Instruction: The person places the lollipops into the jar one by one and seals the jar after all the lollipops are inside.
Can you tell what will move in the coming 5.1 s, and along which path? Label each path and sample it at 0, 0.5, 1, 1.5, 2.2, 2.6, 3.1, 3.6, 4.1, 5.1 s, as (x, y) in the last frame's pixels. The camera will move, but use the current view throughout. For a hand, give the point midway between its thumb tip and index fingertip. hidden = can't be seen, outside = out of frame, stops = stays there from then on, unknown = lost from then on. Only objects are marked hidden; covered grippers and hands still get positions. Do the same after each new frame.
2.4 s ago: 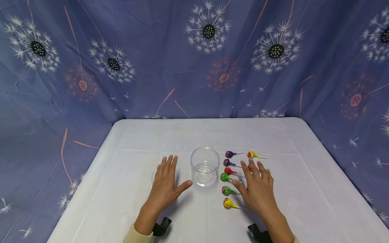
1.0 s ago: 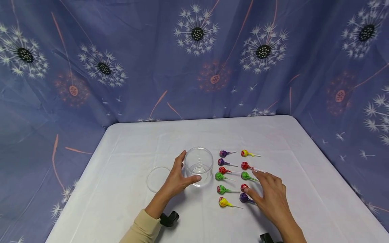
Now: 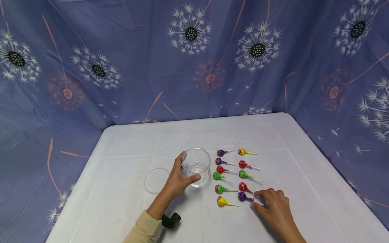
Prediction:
purple lollipop: (243, 197) (243, 197) (243, 197) (243, 197) (236, 180) (224, 168) (211, 158) (201, 157) (198, 160) (193, 165)
right hand: (258, 201) (259, 205) (259, 205) (259, 201) (252, 182) (241, 168) (227, 157) (215, 153) (206, 154) (196, 160)

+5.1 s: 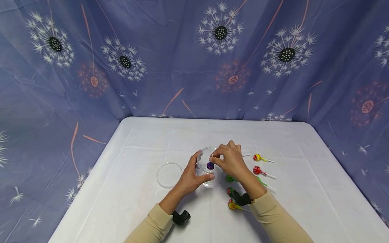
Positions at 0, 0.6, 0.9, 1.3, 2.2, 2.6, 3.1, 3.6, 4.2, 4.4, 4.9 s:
red lollipop: (257, 193) (257, 193) (257, 193) (257, 193) (257, 193) (257, 193) (257, 193) (257, 193) (259, 194) (258, 195) (257, 181)
right hand: (214, 160) (214, 159) (218, 157) (232, 159) (263, 174) (268, 189) (269, 198) (268, 200) (269, 200) (270, 199) (267, 183)

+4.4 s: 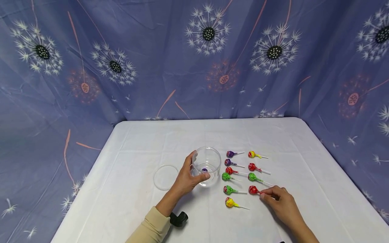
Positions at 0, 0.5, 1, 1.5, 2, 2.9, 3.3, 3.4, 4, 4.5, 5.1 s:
red lollipop: (253, 191) (251, 178) (235, 160) (217, 154) (206, 157) (205, 163) (214, 168) stops
right hand: (265, 195) (261, 179) (246, 159) (227, 153) (213, 154) (208, 161) (208, 158) (209, 157) (230, 158) (251, 163) (265, 177)

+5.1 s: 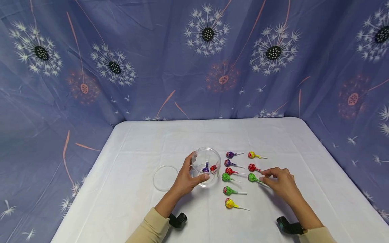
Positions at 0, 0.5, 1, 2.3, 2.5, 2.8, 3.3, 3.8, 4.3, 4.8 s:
green lollipop: (253, 178) (253, 178) (253, 178) (230, 154) (221, 152) (211, 155) (202, 162) (199, 167) (197, 175) (197, 175)
right hand: (265, 177) (267, 183) (268, 182) (244, 150) (234, 149) (221, 151) (209, 157) (204, 162) (203, 162) (220, 153)

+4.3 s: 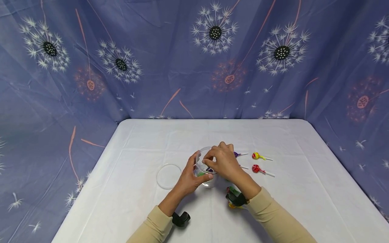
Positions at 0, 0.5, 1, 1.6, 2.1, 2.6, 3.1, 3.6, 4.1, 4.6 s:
red lollipop: (257, 169) (257, 169) (257, 169) (257, 169) (257, 169) (258, 169) (258, 168) (256, 163) (245, 155) (227, 151)
right hand: (207, 161) (225, 153) (251, 156) (267, 164) (271, 172) (271, 175) (272, 173) (269, 164) (257, 154) (239, 148)

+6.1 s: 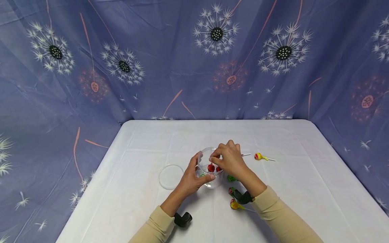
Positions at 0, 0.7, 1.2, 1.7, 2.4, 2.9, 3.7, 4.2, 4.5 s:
yellow lollipop: (259, 157) (259, 157) (259, 157) (259, 157) (259, 157) (260, 157) (259, 157) (251, 154) (244, 152)
right hand: (214, 160) (226, 151) (249, 148) (268, 150) (273, 157) (272, 159) (272, 157) (263, 150) (255, 146)

